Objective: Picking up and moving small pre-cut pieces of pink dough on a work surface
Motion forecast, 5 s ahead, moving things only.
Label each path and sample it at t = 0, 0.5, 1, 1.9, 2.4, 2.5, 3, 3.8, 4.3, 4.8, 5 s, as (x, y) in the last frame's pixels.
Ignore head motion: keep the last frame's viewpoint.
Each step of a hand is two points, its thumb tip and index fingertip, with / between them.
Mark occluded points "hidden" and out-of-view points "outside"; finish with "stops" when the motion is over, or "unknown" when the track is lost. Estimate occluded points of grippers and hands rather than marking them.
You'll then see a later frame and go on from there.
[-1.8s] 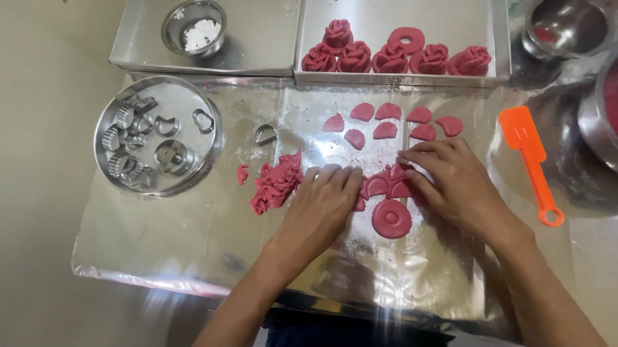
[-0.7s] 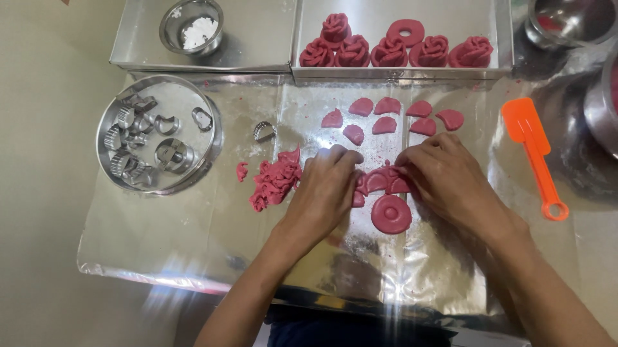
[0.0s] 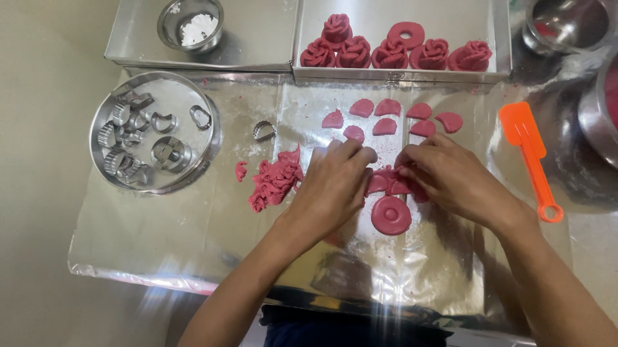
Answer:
small pink dough petal: (396, 173) (401, 172) (401, 171) (418, 145) (392, 132) (368, 134) hidden hidden (320, 137) stops
left hand: (365, 170)/(364, 168) (393, 165)/(391, 161) (382, 166)/(391, 160) (388, 151)/(393, 140) (385, 124)/(394, 110) (360, 115)/(365, 108) (310, 129)/(319, 113) (311, 137)/(321, 130) (339, 179)/(344, 178) (351, 188)/(351, 182) (351, 187)/(348, 186)
right hand: (401, 171)/(411, 175) (399, 180)/(396, 169) (399, 175)/(410, 181) (414, 148)/(411, 140) (390, 142)/(387, 128) (366, 143)/(363, 127) (332, 142)/(331, 130) (339, 151)/(340, 139) (370, 191)/(366, 172) (366, 186)/(366, 171) (367, 184)/(368, 175)

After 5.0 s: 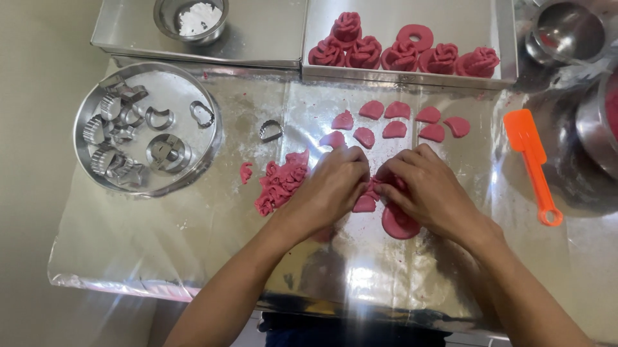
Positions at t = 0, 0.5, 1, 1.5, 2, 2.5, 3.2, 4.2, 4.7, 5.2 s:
orange plastic spatula: (532, 162) (532, 162) (532, 162) (533, 161) (520, 167) (509, 165) (427, 137) (405, 146) (399, 149) (397, 151)
left hand: (363, 191)/(360, 190) (360, 173)/(370, 168) (374, 182)/(365, 185) (377, 180)/(368, 182) (377, 177)/(370, 185) (356, 176)/(372, 181) (352, 155)/(359, 157) (345, 160)/(354, 159) (339, 158)/(350, 157) (332, 157)/(351, 152)
right hand: (380, 189)/(380, 180) (381, 183)/(381, 175) (411, 166)/(412, 159) (525, 167)/(546, 162) (523, 185)/(534, 181) (517, 169)/(526, 174) (425, 149)/(448, 125) (395, 158)/(424, 133) (386, 161)/(422, 139) (387, 166)/(406, 137)

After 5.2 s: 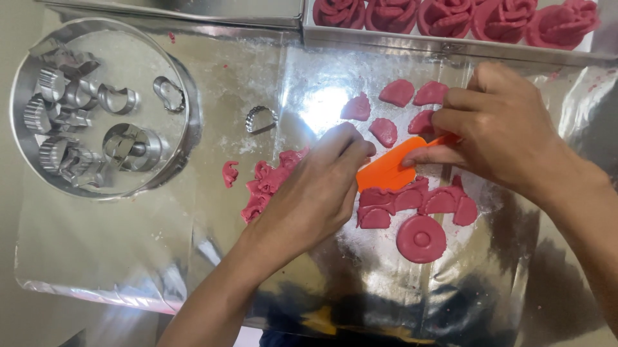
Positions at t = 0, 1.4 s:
orange plastic spatula: (426, 152) (570, 197)
left hand: (339, 170)/(365, 167) (375, 196)/(375, 197)
right hand: (411, 171)/(441, 132) (582, 188)/outside

